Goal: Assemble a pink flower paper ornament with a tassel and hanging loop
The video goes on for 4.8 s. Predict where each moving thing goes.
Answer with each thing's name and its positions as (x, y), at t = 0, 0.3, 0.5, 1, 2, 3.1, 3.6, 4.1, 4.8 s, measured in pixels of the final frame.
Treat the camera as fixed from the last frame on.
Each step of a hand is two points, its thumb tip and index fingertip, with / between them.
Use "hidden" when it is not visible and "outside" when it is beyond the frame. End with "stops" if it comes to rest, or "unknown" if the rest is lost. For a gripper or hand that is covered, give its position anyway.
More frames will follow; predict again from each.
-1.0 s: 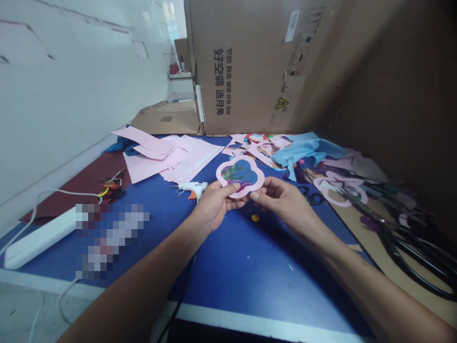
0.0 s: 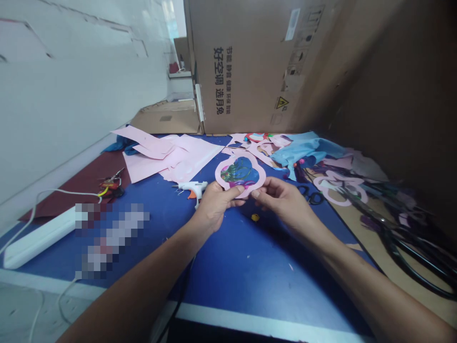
pink paper flower ornament: (241, 174) (243, 177) (242, 177) (235, 176) (232, 169) (241, 175) (238, 177) stops
left hand: (248, 187)/(245, 180) (252, 188)/(247, 182) (252, 189)/(249, 183) (241, 183)/(241, 181) (242, 180)/(237, 174) (250, 187)/(247, 180) (243, 185)/(244, 181) (246, 183)/(242, 178) (244, 184)/(240, 179)
right hand: (249, 191)/(252, 189) (254, 185)/(256, 191) (254, 186)/(256, 192) (254, 185)/(256, 189) (252, 193)/(252, 192) (258, 182)/(261, 189) (252, 190)/(256, 181) (253, 189)/(257, 183) (259, 185)/(261, 182)

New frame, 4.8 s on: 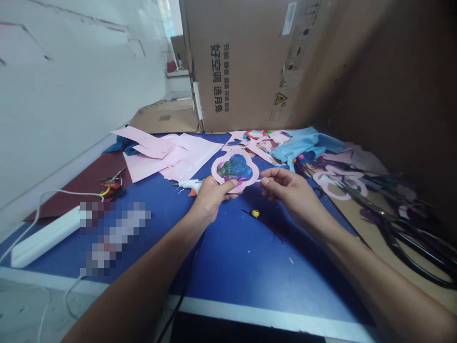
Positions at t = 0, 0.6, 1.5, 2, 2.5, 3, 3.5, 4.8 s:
pink paper flower ornament: (235, 171) (237, 173) (236, 172) (236, 173) (237, 173) (236, 173) (237, 173) (250, 170)
right hand: (258, 181)/(260, 178) (259, 178)/(260, 178) (269, 167)/(276, 185) (271, 165)/(276, 185) (261, 177)/(267, 181) (260, 175)/(265, 185) (263, 181)/(263, 183) (265, 173)/(269, 177)

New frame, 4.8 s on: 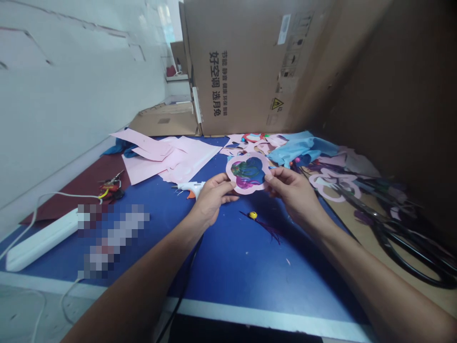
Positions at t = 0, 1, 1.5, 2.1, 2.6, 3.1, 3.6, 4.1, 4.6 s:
pink paper flower ornament: (248, 172) (244, 174) (244, 173) (245, 174) (250, 179) (265, 180) (274, 175) (266, 188) (257, 181)
left hand: (239, 182)/(239, 179) (239, 176)/(234, 183) (237, 175)/(231, 186) (237, 175)/(231, 185) (241, 180)/(236, 189) (253, 197)/(250, 197) (249, 194)/(249, 193) (261, 201)/(256, 194) (252, 195)/(249, 193)
right hand: (262, 176)/(266, 179) (260, 176)/(264, 181) (266, 171)/(270, 182) (263, 175)/(267, 181) (264, 173)/(268, 170) (276, 168)/(281, 159) (288, 164)/(292, 155) (277, 174)/(277, 165) (281, 165)/(277, 164)

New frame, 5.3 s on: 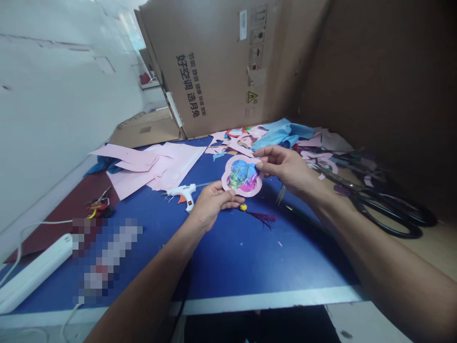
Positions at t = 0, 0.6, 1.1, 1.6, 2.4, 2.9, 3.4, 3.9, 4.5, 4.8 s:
pink paper flower ornament: (242, 176) (245, 179) (249, 179) (241, 178) (236, 182) (236, 182) (235, 181) (229, 179) (225, 177) (229, 175)
left hand: (238, 191)/(239, 187) (242, 192)/(241, 190) (245, 194)/(244, 189) (233, 182)/(229, 186) (227, 178)/(223, 184) (227, 177)/(223, 183) (239, 186)/(237, 186) (229, 182)/(232, 180) (221, 181)/(224, 180) (218, 172)/(228, 177)
right hand: (253, 166)/(254, 156) (251, 165)/(253, 156) (251, 164)/(254, 155) (249, 168)/(251, 159) (246, 174)/(247, 165) (245, 175)/(247, 166) (245, 174)/(246, 167) (246, 168)/(246, 167) (236, 184)/(232, 163) (239, 176)/(237, 174)

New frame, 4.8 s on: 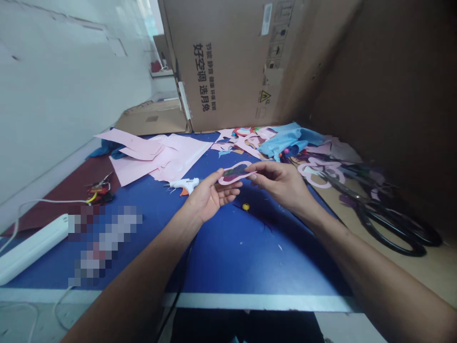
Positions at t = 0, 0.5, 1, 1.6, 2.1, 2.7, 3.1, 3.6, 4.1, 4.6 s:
purple tassel with yellow bead: (246, 208) (246, 208) (246, 208) (246, 207) (249, 207) (254, 190) (264, 179) (265, 179) (263, 180) (261, 186)
left hand: (225, 168)/(234, 174) (231, 180)/(231, 165) (227, 177)/(232, 177) (219, 172)/(224, 171) (218, 172)/(223, 172) (219, 172)/(224, 172) (221, 173)/(227, 174) (222, 176)/(228, 175) (224, 177)/(230, 176) (226, 179)/(231, 180)
right hand: (247, 175)/(244, 172) (251, 170)/(251, 168) (250, 171)/(251, 162) (245, 213)/(245, 211) (249, 208)/(243, 205) (244, 191)/(243, 192) (254, 176)/(250, 179) stops

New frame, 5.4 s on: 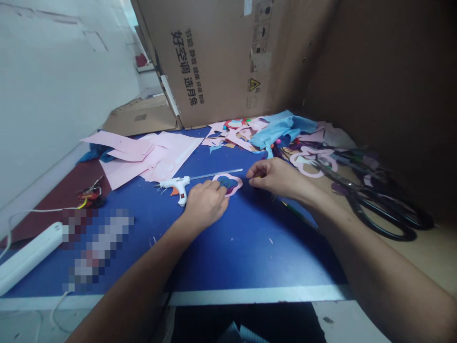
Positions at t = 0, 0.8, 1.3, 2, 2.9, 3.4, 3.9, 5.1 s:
white hot glue gun: (178, 186) (178, 186) (180, 189) (170, 192) (160, 195) (158, 198) stops
large pink paper sheets: (162, 156) (162, 156) (162, 156) (162, 156) (162, 156) (154, 152) (148, 148) (151, 157)
left hand: (224, 196)/(222, 197) (228, 197)/(222, 196) (185, 180)/(191, 175) (176, 186)/(179, 182) (174, 179)/(169, 185) unknown
right hand: (252, 183)/(249, 181) (248, 182)/(245, 180) (247, 182)/(245, 181) (246, 182)/(245, 181) (244, 182)/(245, 180) (245, 182)/(245, 181) (240, 177)/(247, 179) (246, 176)/(247, 177)

